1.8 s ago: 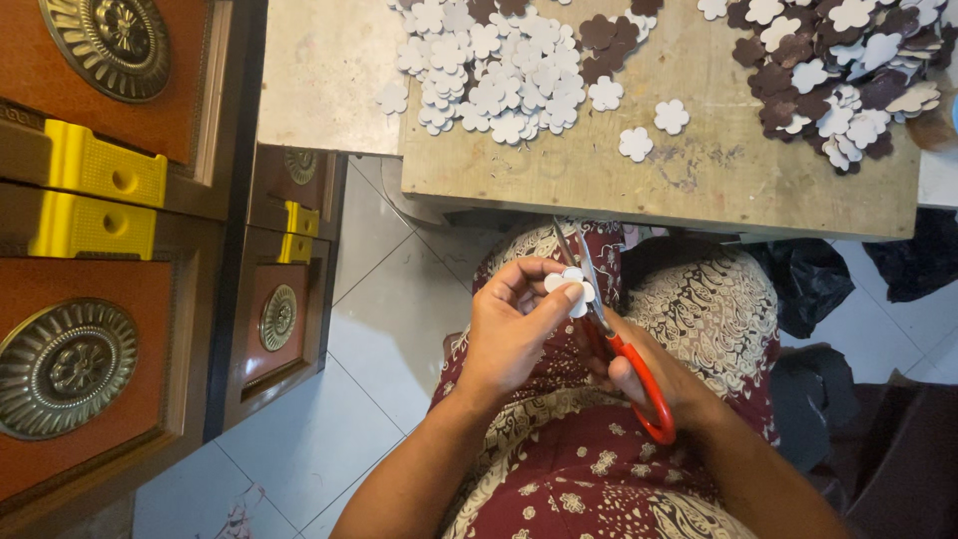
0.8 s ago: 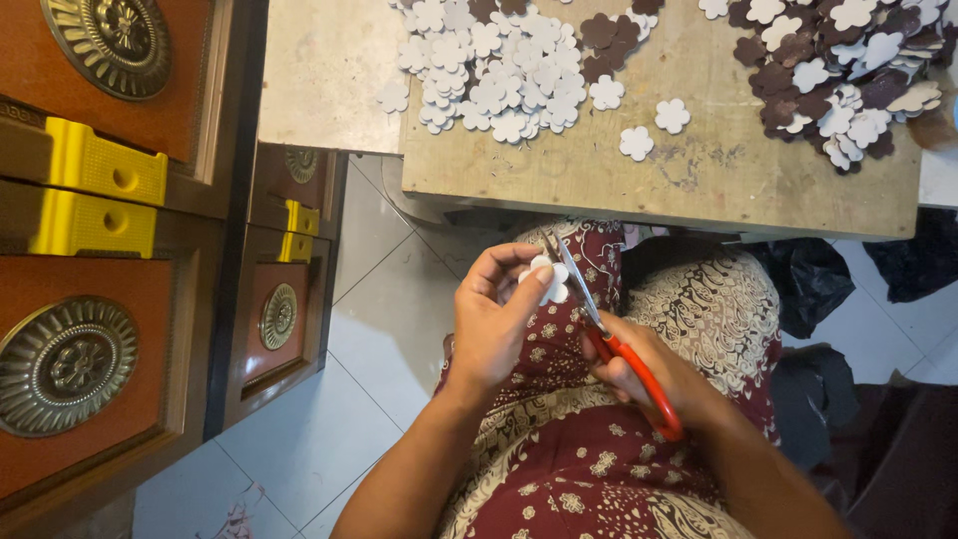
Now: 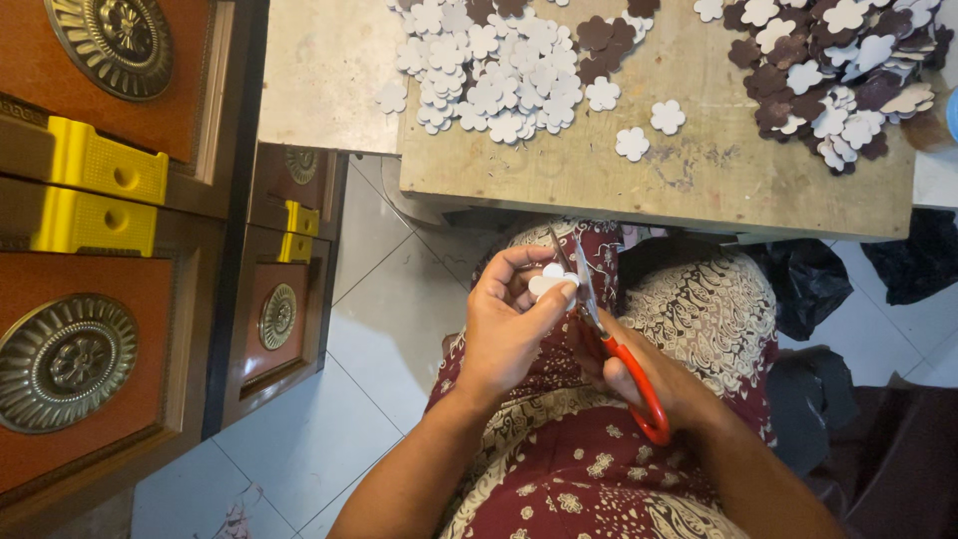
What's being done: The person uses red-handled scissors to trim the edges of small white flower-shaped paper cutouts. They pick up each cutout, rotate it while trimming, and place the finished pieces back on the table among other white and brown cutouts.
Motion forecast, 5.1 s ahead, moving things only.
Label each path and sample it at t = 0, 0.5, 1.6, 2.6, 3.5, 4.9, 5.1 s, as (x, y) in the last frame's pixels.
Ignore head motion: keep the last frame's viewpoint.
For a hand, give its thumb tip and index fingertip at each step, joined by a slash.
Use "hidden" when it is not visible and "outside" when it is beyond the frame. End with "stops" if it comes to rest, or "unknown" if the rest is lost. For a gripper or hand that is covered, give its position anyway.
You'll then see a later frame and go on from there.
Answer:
white flower cutout: (554, 284) (548, 282) (557, 275) (550, 269) (591, 291) (570, 295) (565, 295)
left hand: (565, 289)/(550, 254) (559, 288)/(543, 247) (562, 284)/(543, 248) (541, 274)/(521, 238) (580, 291)/(580, 289) (569, 291)/(567, 275) (564, 289)/(561, 272)
right hand: (616, 365)/(567, 308) (619, 365)/(572, 313) (620, 369)/(579, 321) (615, 373)/(595, 363) (634, 366)/(573, 336) (625, 363)/(568, 326) (622, 362)/(581, 348)

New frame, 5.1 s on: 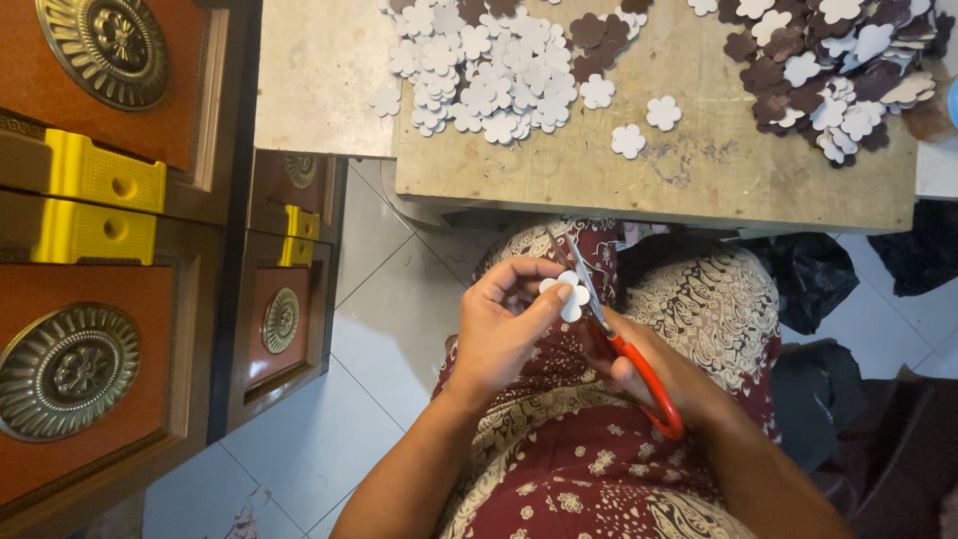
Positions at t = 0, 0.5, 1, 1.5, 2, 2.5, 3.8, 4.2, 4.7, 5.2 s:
red-handled scissors: (611, 334) (604, 335) (602, 337) (606, 327) (590, 298) (582, 301) (616, 276) (619, 269) (612, 249) (590, 252)
white flower cutout: (564, 295) (549, 295) (542, 294) (534, 280) (529, 244) (536, 243) hidden hidden hidden hidden
white flower cutout: (597, 91) (597, 91) (597, 91) (597, 91) (597, 91) (597, 91) (597, 91) (608, 109) hidden hidden
left hand: (563, 289)/(560, 271) (548, 287)/(542, 267) (541, 284)/(533, 264) (524, 273)/(517, 259) (522, 262)/(503, 232) (528, 253)/(518, 231) (606, 146)/(605, 111) (629, 152)/(619, 125) (628, 143)/(598, 84) (643, 78)/(616, 8)
right hand: (623, 362)/(582, 347) (620, 370)/(585, 347) (622, 372)/(596, 364) (615, 358)/(609, 362) (583, 316)/(588, 330) (562, 318)/(598, 323) (594, 290)/(602, 296) (593, 280)/(600, 290) (587, 260)/(589, 270) (566, 265)/(572, 279)

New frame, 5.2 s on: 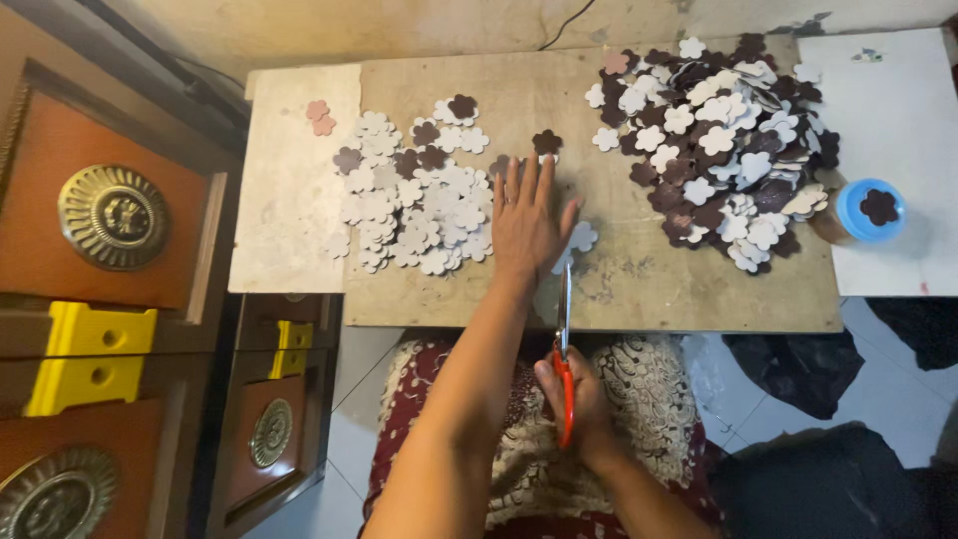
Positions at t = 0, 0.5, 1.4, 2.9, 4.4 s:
red-handled scissors: (561, 349) (564, 354) (589, 345) (575, 360) (554, 378)
pile of mostly white flower cutouts: (418, 201) (418, 201) (398, 190) (398, 171) (397, 162)
small bunch of brown flower cutouts: (516, 166) (544, 200) (537, 215) stops
left hand: (583, 191)/(548, 138) (591, 215)/(578, 177) (541, 195)/(522, 140) (458, 104)/(459, 100) (405, 246)/(341, 206)
right hand: (538, 364)/(547, 377) (544, 369)/(548, 379) (567, 362)/(566, 373) (554, 377)/(560, 382) (533, 402)/(547, 390)

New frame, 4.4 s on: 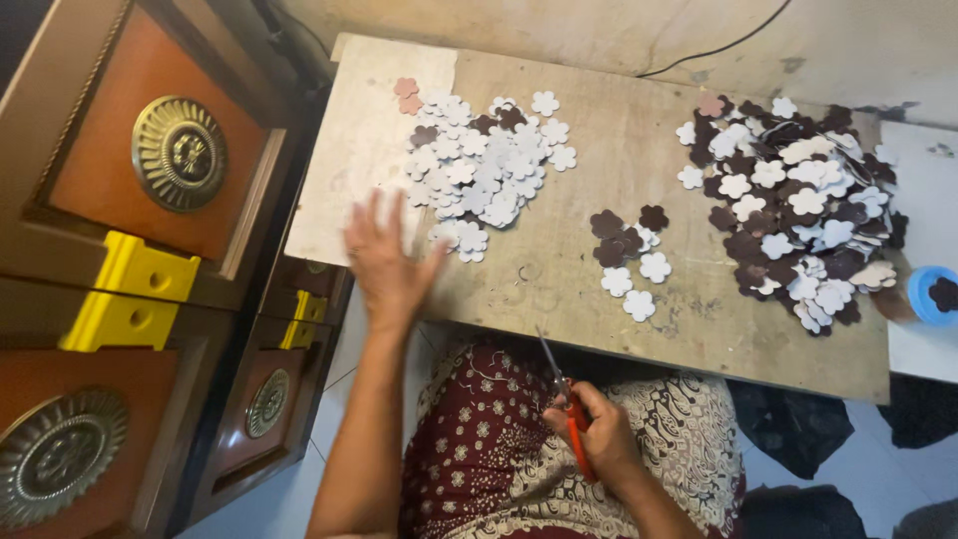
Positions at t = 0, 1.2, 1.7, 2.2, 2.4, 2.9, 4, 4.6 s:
red-handled scissors: (569, 397) (634, 366) (625, 365) (604, 375) (588, 413) (602, 425) (603, 457) (616, 476)
white flower cutout: (639, 304) (639, 304) (585, 288) (577, 326) (575, 368) (581, 348) (588, 409) (598, 424)
white flower cutout: (617, 280) (617, 279) (591, 279) (562, 280) stops
left hand: (448, 240)/(393, 188) (609, 305)/(610, 273) (590, 287)/(589, 270) (546, 304)/(559, 291) (552, 364)/(549, 336) (564, 335)/(557, 306) (571, 391)/(564, 353) (581, 404)/(563, 345)
right hand: (545, 417)/(558, 407) (605, 379)/(613, 363) (602, 378)/(601, 362) (594, 387)/(576, 378) (584, 438)/(562, 414) (607, 446)/(571, 429) (606, 495)/(567, 449) (627, 514)/(578, 464)

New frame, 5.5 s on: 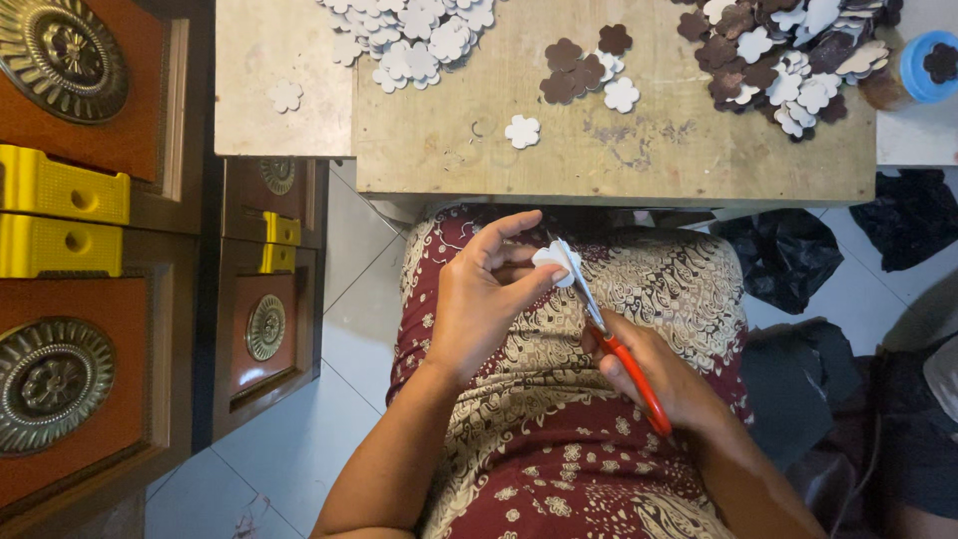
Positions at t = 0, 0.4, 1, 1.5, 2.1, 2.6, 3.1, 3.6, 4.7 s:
white flower cutout: (557, 264) (557, 264) (562, 260) (593, 275) (594, 275) (577, 270) (567, 271) stops
left hand: (556, 269)/(536, 216) (554, 270)/(533, 215) (553, 261)/(544, 226) (592, 284)/(586, 262) (597, 288)/(592, 270) (570, 267)/(579, 259) (576, 281)/(575, 261) (579, 285)/(577, 263) (574, 273)/(555, 234)
right hand: (612, 358)/(595, 353) (612, 361)/(599, 357) (612, 358)/(594, 349) (633, 355)/(586, 341) (625, 357)/(590, 337) (621, 352)/(597, 343) (616, 360)/(579, 329) (617, 359)/(585, 331) (613, 357)/(581, 323)

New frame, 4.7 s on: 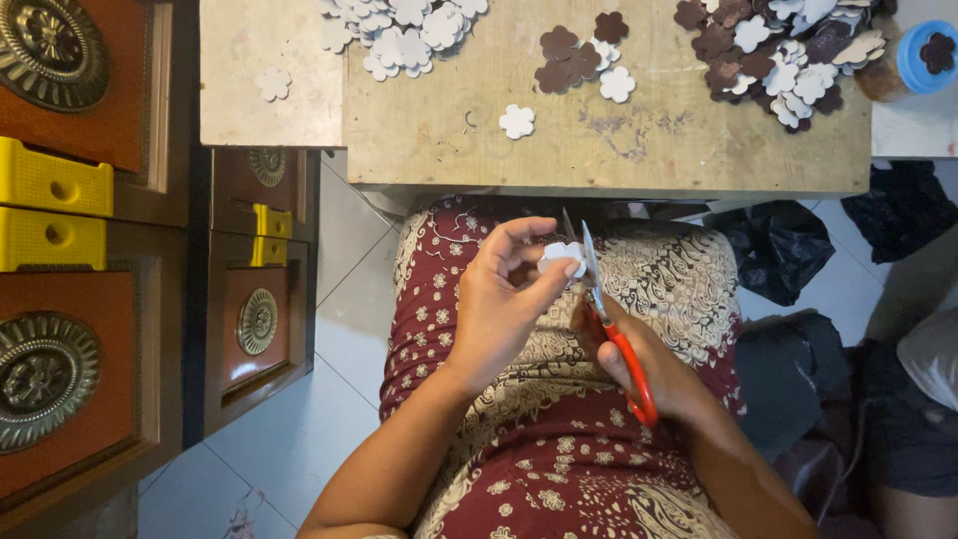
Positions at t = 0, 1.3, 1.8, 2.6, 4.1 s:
white flower cutout: (563, 260) (553, 255) (565, 256) (596, 271) (575, 267)
left hand: (569, 266)/(550, 226) (544, 252)/(516, 202) (562, 263)/(550, 228) (586, 278)/(577, 267) (562, 259)/(565, 251)
right hand: (608, 349)/(576, 316) (612, 357)/(601, 359) (615, 349)/(582, 339) (630, 351)/(586, 337) (623, 348)/(586, 331)

